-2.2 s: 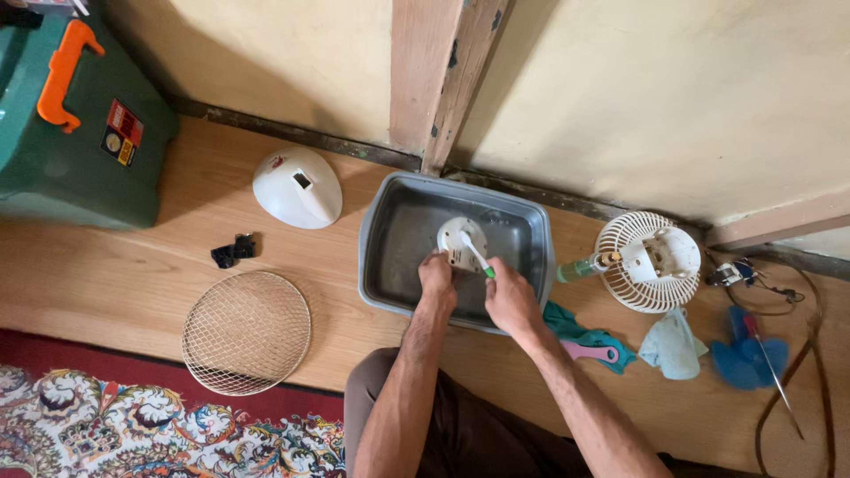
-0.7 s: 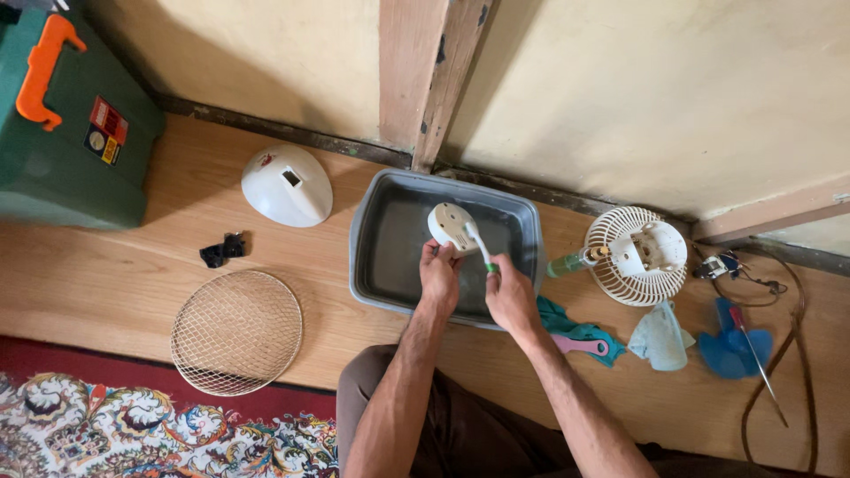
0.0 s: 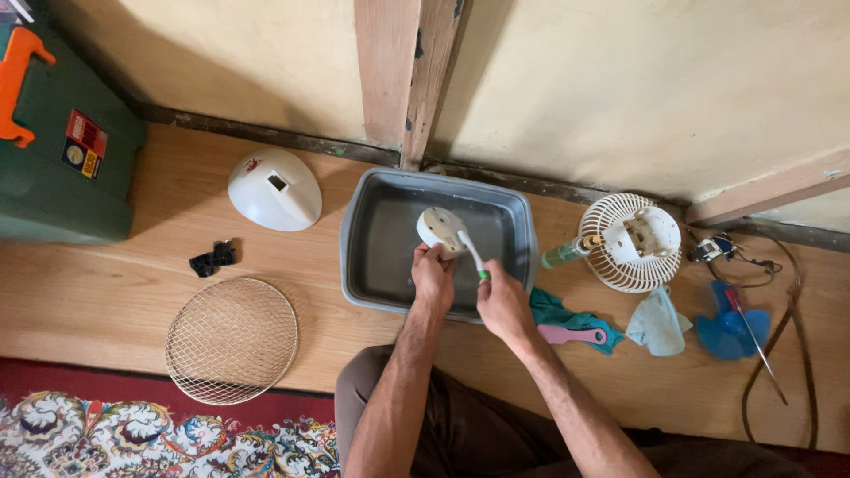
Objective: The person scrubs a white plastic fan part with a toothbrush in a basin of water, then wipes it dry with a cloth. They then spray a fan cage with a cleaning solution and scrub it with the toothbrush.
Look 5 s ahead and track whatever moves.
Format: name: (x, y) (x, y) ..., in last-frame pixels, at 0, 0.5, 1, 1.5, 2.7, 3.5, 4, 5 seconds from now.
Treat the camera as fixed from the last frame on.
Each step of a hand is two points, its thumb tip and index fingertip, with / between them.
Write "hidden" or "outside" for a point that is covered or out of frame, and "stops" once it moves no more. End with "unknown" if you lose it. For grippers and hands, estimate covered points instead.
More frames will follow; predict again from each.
white plastic fan motor cover: (442, 231) (460, 246) (459, 251) (452, 229) (454, 234) (443, 228) (439, 219) (435, 216)
white and green toothbrush: (477, 260) (469, 252) (476, 241) (466, 252) (489, 256) (486, 252) (469, 254) (469, 237)
left hand: (436, 247)/(435, 241) (437, 238)/(445, 240) (451, 247)/(447, 244) (457, 242)/(444, 229) (466, 273)/(460, 254) (437, 242)/(429, 236) (426, 230)/(426, 217) (434, 232)/(423, 217)
right hand: (483, 285)/(485, 276) (480, 269)/(477, 258) (486, 262)/(485, 253) (485, 276)/(482, 258) (503, 273)/(498, 259) (499, 274)/(498, 256) (487, 278)/(485, 257) (479, 260)/(480, 242)

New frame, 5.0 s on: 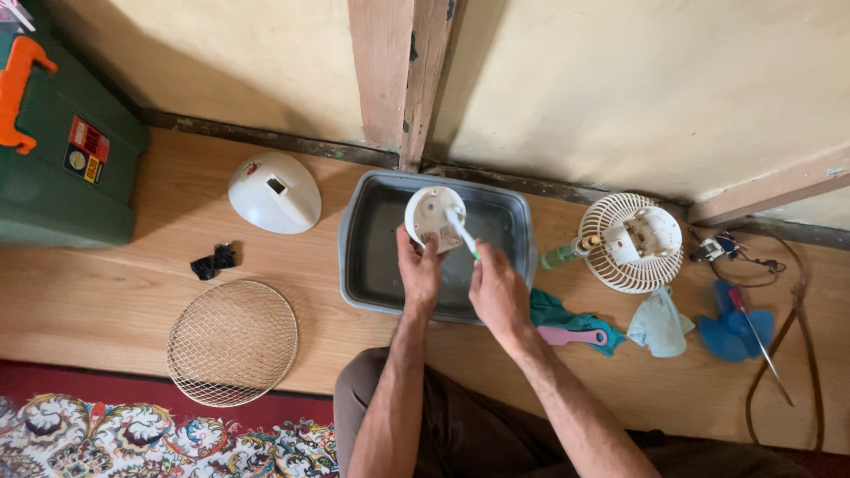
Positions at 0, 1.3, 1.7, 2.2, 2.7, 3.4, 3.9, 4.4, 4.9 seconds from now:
white plastic fan motor cover: (434, 218) (418, 215) (431, 219) (438, 223) (453, 228) (449, 220) (462, 233) (457, 235) (456, 229)
white and green toothbrush: (467, 239) (478, 253) (456, 238) (450, 232) (477, 226) (472, 242) (480, 227) (488, 231) (481, 240)
left hand: (433, 234)/(422, 219) (403, 222)/(394, 217) (397, 224)/(418, 211) (399, 222)/(426, 216) (415, 222)/(433, 219) (417, 222)/(427, 209) (425, 221)/(440, 217) (423, 221)/(438, 219) (441, 226)/(435, 213)
right hand: (477, 262)/(478, 244) (492, 277)/(486, 265) (479, 253)/(466, 234) (480, 247)/(470, 230) (493, 241)/(489, 223) (489, 262)/(485, 246) (496, 245)/(493, 227) (504, 248)/(499, 228) (499, 262)/(495, 242)

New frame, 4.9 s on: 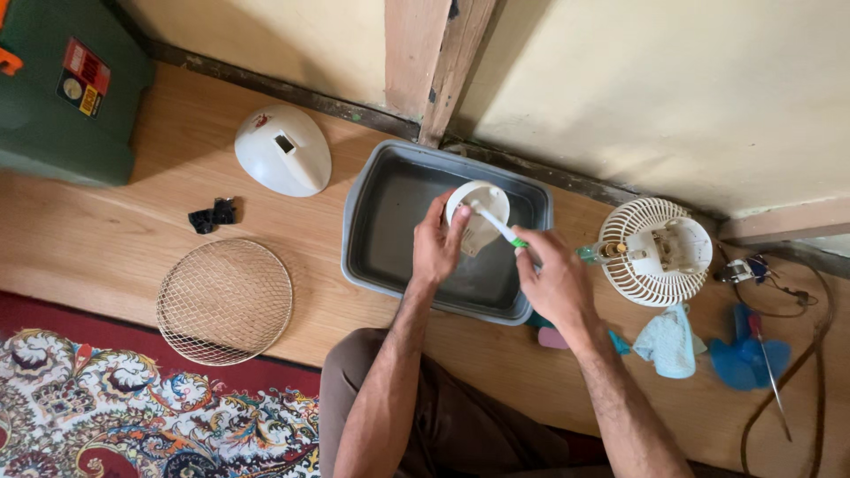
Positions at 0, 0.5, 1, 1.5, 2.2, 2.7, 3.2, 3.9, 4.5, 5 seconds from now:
white plastic fan motor cover: (478, 215) (462, 219) (477, 230) (472, 215) (469, 247) (471, 205) (487, 210) (460, 233) (443, 245) (455, 245)
white and green toothbrush: (503, 230) (512, 242) (503, 249) (487, 238) (485, 233) (502, 234) (518, 250) (519, 254) (520, 278) (527, 289)
left hand: (464, 210)/(459, 195) (453, 221)/(439, 211) (457, 242)/(447, 214) (454, 221)/(442, 192) (451, 227)/(452, 203) (461, 214)/(473, 184) (472, 229)/(492, 212) (434, 253)/(437, 229) (429, 266)/(410, 259) (443, 261)/(425, 260)
right hand: (520, 255)/(518, 233) (526, 262)/(524, 244) (515, 267)/(514, 258) (500, 255)/(498, 244) (503, 251)/(502, 238) (518, 250)/(514, 236) (526, 272)/(529, 254) (524, 288)/(530, 269) (527, 299)/(534, 282) (540, 308)/(540, 293)

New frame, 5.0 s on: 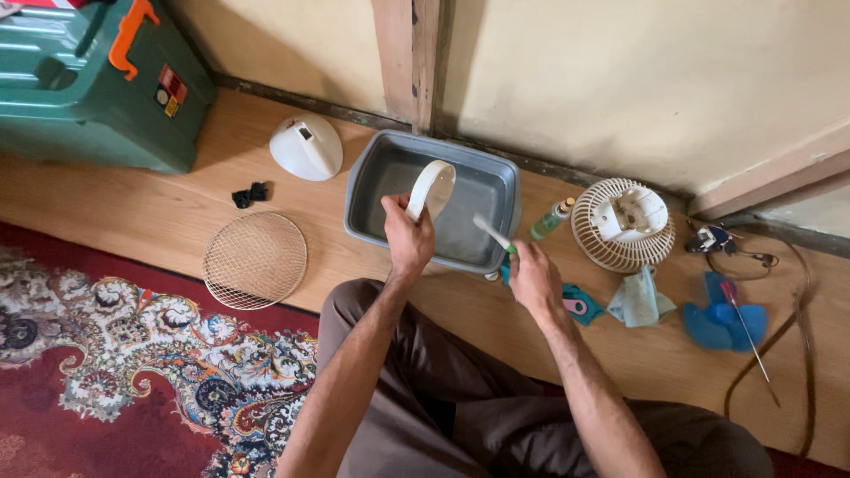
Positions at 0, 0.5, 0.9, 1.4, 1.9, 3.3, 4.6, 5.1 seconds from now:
white plastic fan motor cover: (430, 190) (433, 194) (436, 196) (442, 199) (451, 198) (466, 164) (439, 199) (506, 148)
white and green toothbrush: (499, 238) (516, 227) (518, 234) (519, 241) (507, 254) stops
left hand: (421, 203)/(407, 201) (424, 205)/(409, 203) (428, 207)/(411, 207) (433, 208)/(413, 209) (436, 208)/(422, 198) (386, 162)/(389, 146) (413, 150)/(437, 153) (384, 154)/(405, 153)
right hand: (513, 256)/(513, 244) (526, 246)/(529, 233) (526, 252)/(527, 243) (521, 259)/(523, 245) (513, 235)/(525, 209) (472, 193)/(489, 168) (442, 234)/(448, 202) (500, 193)/(528, 169)

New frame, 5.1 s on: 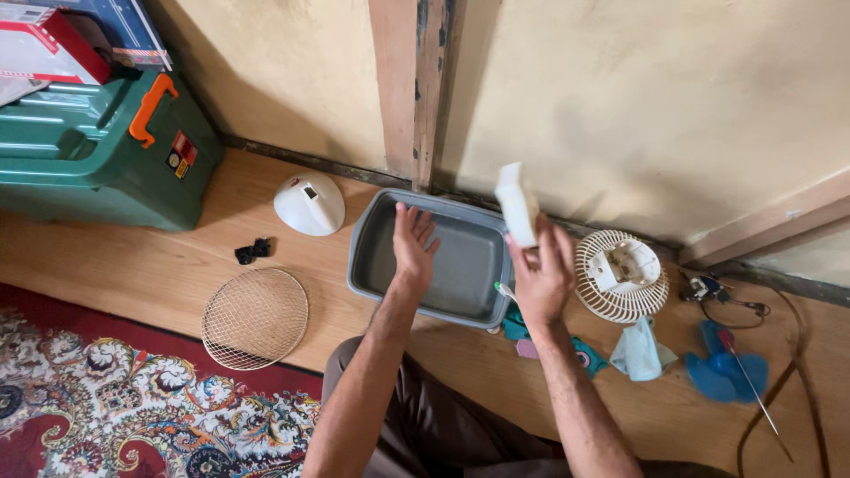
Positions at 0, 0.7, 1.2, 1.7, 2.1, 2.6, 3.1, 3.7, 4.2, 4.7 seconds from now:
white plastic fan motor cover: (517, 204) (461, 248) (530, 215) (484, 228) (470, 248) (489, 234) (447, 248) (455, 253) (563, 218) (470, 244)
left hand: (398, 208)/(416, 206) (400, 205)/(456, 199) (398, 202)/(439, 194) (399, 205)/(443, 198) (402, 204)/(468, 195) (418, 198)/(455, 197) (409, 197)/(438, 198) (434, 201)/(449, 198) (421, 198)/(416, 197) (442, 200)/(443, 196)
right hand: (511, 246)/(538, 225) (484, 270)/(502, 228) (556, 246)/(528, 251) (525, 244)/(506, 254) (501, 259)/(490, 267) (517, 253)/(513, 249) (452, 287)/(463, 260) (454, 299)/(464, 288) (522, 242)/(534, 237) (472, 281)/(479, 274)

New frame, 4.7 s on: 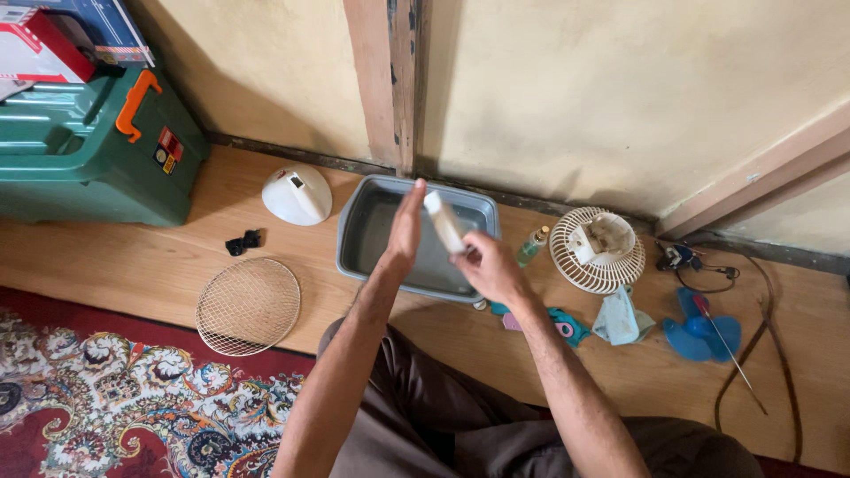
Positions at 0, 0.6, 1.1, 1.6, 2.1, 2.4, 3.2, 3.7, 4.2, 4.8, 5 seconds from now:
white plastic fan motor cover: (445, 223) (449, 229) (499, 203) (449, 222) (432, 238) (441, 230) (576, 269) (651, 276) (716, 256) (756, 272) (773, 278)
light blue cloth: (620, 317) (620, 317) (620, 317) (620, 317) (620, 317) (620, 317) (627, 308) (712, 292) outside outside outside
left hand: (417, 183)/(421, 182) (443, 196)/(445, 192) (396, 189)/(364, 181) (452, 207)/(436, 189) (435, 261)/(436, 207) (449, 252)/(440, 197) (598, 278)/(563, 231) (672, 276)/(641, 232) (727, 221)/(762, 214) (731, 211)/(793, 225) (747, 217)/(809, 229)
right hand: (449, 257)/(455, 250) (435, 269)/(437, 255) (467, 227)/(474, 223) (452, 261)/(456, 255) (491, 253)/(491, 233) (514, 255)/(513, 247) (622, 305)/(645, 296) (719, 284)/(708, 269) (751, 312)/(752, 268) outside outside

